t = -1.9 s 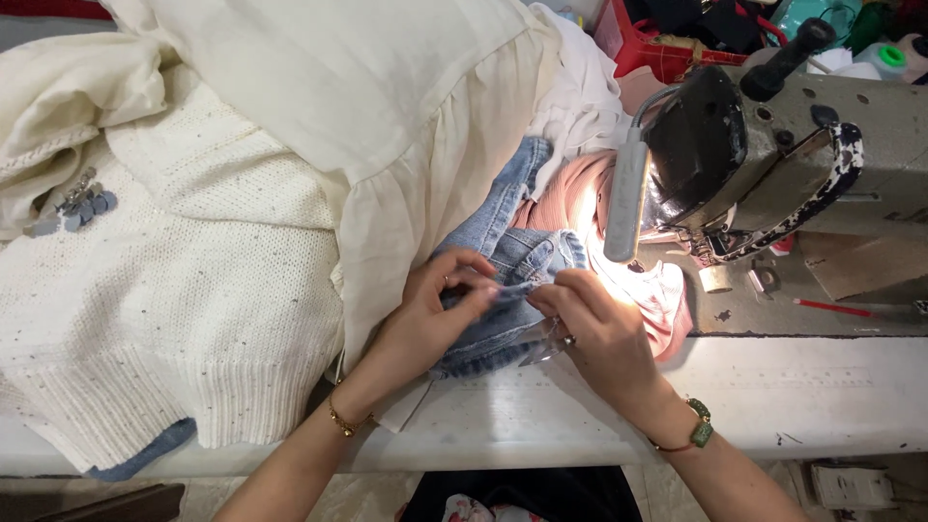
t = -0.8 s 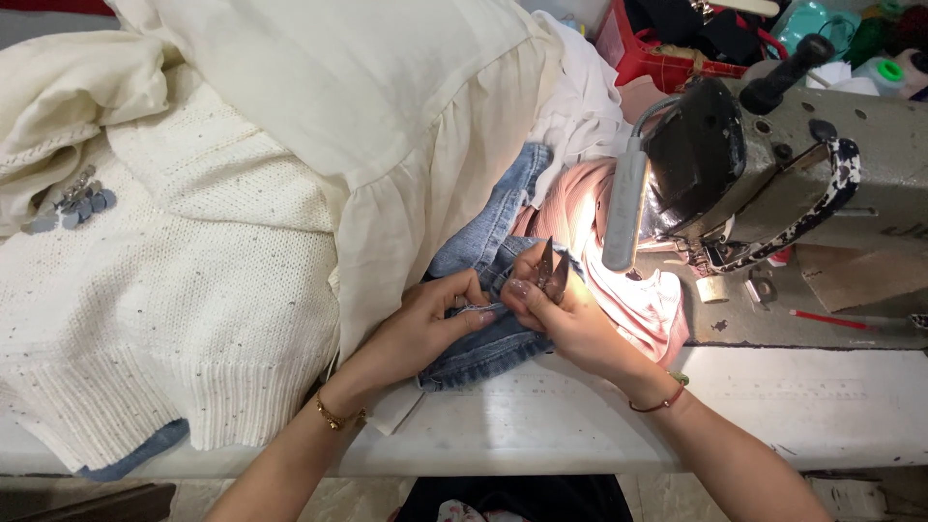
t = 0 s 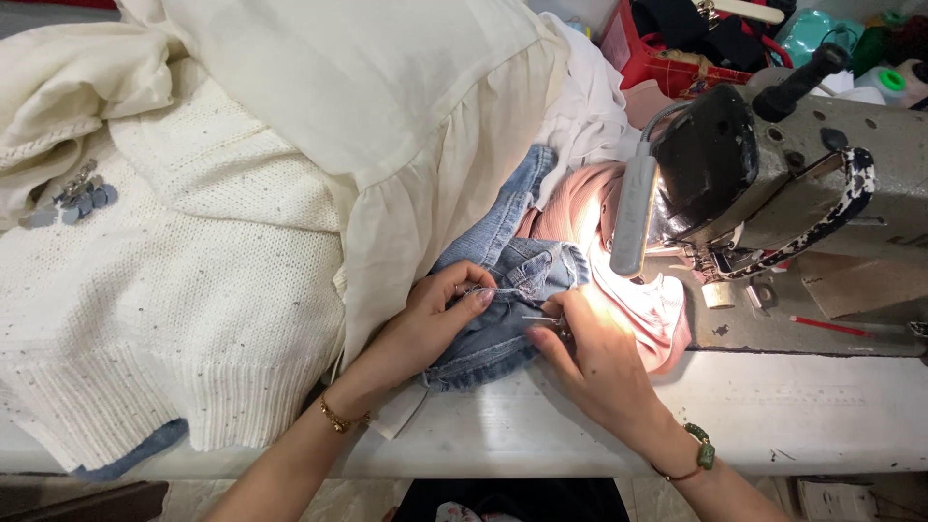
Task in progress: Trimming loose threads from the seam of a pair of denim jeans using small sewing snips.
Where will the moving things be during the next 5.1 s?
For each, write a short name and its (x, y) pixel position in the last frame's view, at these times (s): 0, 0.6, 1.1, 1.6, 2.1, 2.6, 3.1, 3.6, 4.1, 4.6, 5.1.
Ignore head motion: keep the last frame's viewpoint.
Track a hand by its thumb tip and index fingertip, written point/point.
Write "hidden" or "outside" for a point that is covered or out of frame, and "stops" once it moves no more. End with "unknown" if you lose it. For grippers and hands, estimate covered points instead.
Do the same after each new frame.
small metal sewing snips: (561, 326) (544, 316) (548, 328) (549, 325) (545, 323) (545, 329) (542, 330) (542, 328) (563, 325) (564, 315) (584, 298)
left hand: (489, 297)/(491, 294) (486, 288)/(492, 301) (489, 318)/(489, 276) (495, 314)/(490, 279) (499, 318)/(492, 290) (498, 312)/(492, 283) (494, 307)/(486, 282) (491, 301)/(487, 281) (495, 308)/(488, 284) stops
right hand: (534, 335)/(550, 313) (525, 317)/(539, 307) (544, 343)/(524, 302) (533, 338)/(520, 301) (535, 336)/(522, 300) (536, 342)/(522, 298) (530, 343)/(517, 299) (529, 340)/(518, 300) (533, 328)/(533, 308) (535, 311)/(544, 309) (556, 290)/(552, 302)

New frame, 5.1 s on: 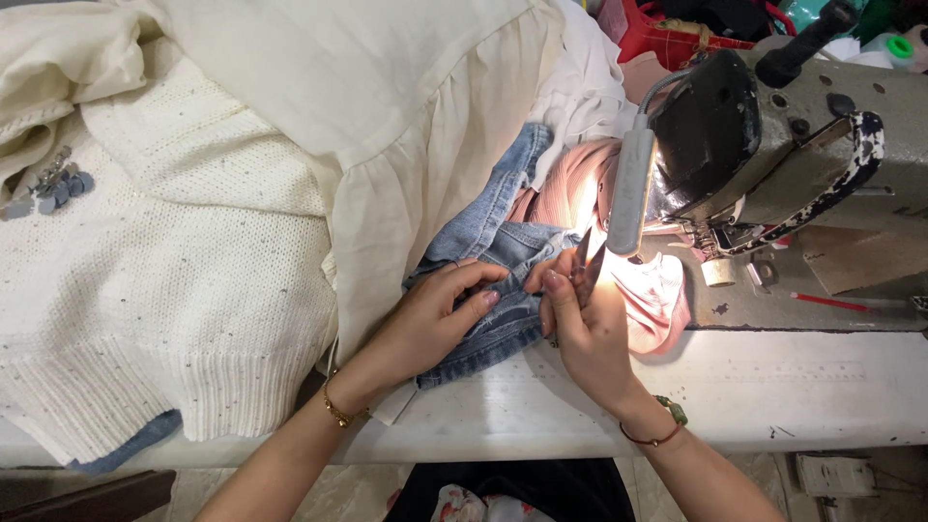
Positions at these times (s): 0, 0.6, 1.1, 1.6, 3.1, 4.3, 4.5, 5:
small metal sewing snips: (583, 281) (575, 295) (576, 298) (551, 310) (546, 258) (531, 298) (539, 293) (532, 296)
left hand: (496, 296)/(507, 277) (492, 297)/(506, 288) (503, 298)/(504, 289) (495, 288)/(510, 284) (486, 277)/(477, 260) (479, 286)/(472, 270) stops
right hand: (554, 273)/(550, 285) (550, 273)/(562, 304) (577, 300)/(559, 285) (531, 318)/(552, 313) (520, 257)/(512, 252) (499, 294)/(519, 290) (509, 282)/(525, 291) (496, 294)/(524, 294)

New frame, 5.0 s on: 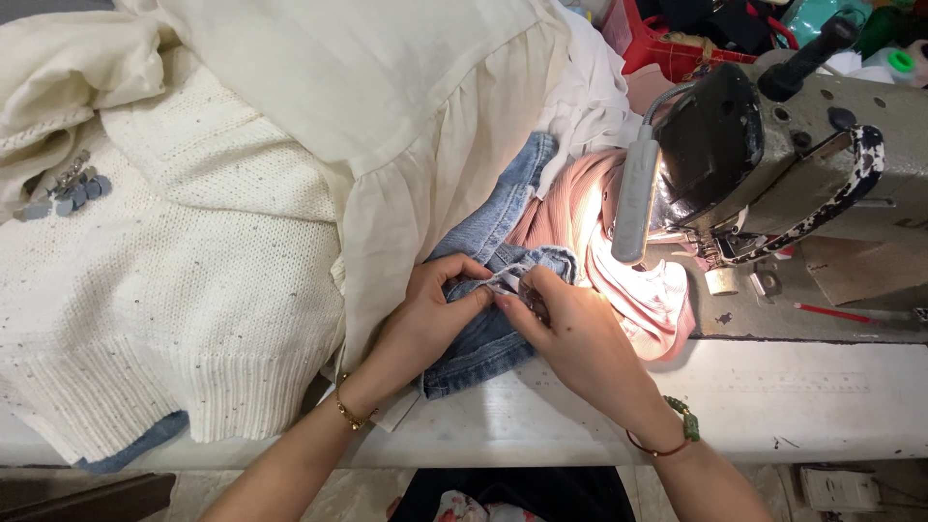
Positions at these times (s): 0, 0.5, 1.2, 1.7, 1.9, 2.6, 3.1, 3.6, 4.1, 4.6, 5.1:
small metal sewing snips: (538, 304) (565, 300) (566, 297) (581, 297) (578, 296) (557, 274) (560, 277) (592, 301) (566, 278) (567, 260) (553, 282)
left hand: (486, 294)/(483, 277) (495, 291)/(487, 284) (494, 287)/(491, 281) (490, 284)/(486, 280) (482, 276)/(484, 267) (507, 291)/(491, 275) (500, 292)/(493, 277) (496, 281)/(506, 268) (501, 270)/(501, 256) (510, 267)/(507, 262) (505, 267)/(503, 256)
right hand: (503, 302)/(530, 302) (533, 285)/(541, 299) (537, 293)/(553, 298) (562, 275)/(563, 275) (536, 296)/(544, 253) (523, 271)/(515, 279) (530, 274)/(522, 279) (569, 301)/(551, 285) (548, 278)/(543, 252) (545, 260)/(538, 251) (537, 281)/(514, 245)

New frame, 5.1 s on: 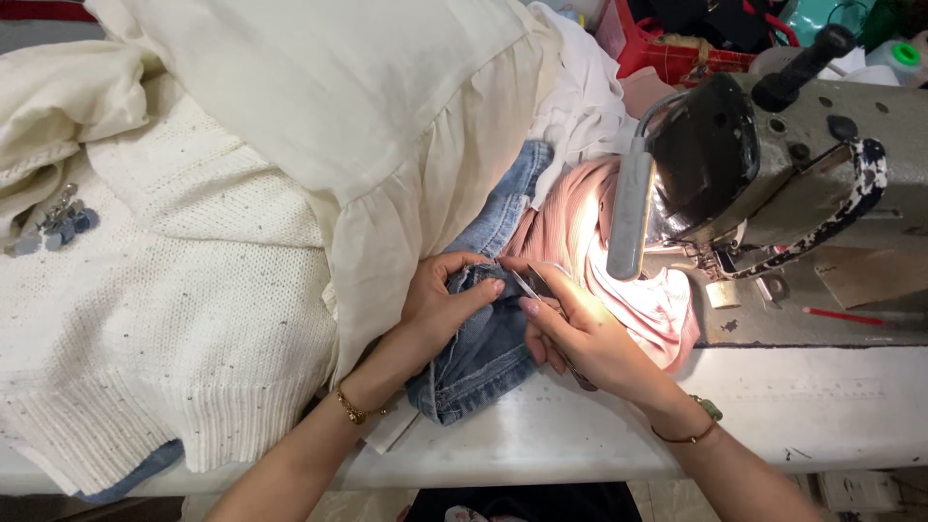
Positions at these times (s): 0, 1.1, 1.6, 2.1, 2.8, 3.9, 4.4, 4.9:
left hand: (498, 286)/(496, 273) (499, 290)/(496, 278) (488, 279)/(497, 278) (490, 278)/(499, 279) (492, 277)/(498, 278) (489, 273)/(499, 276) stops

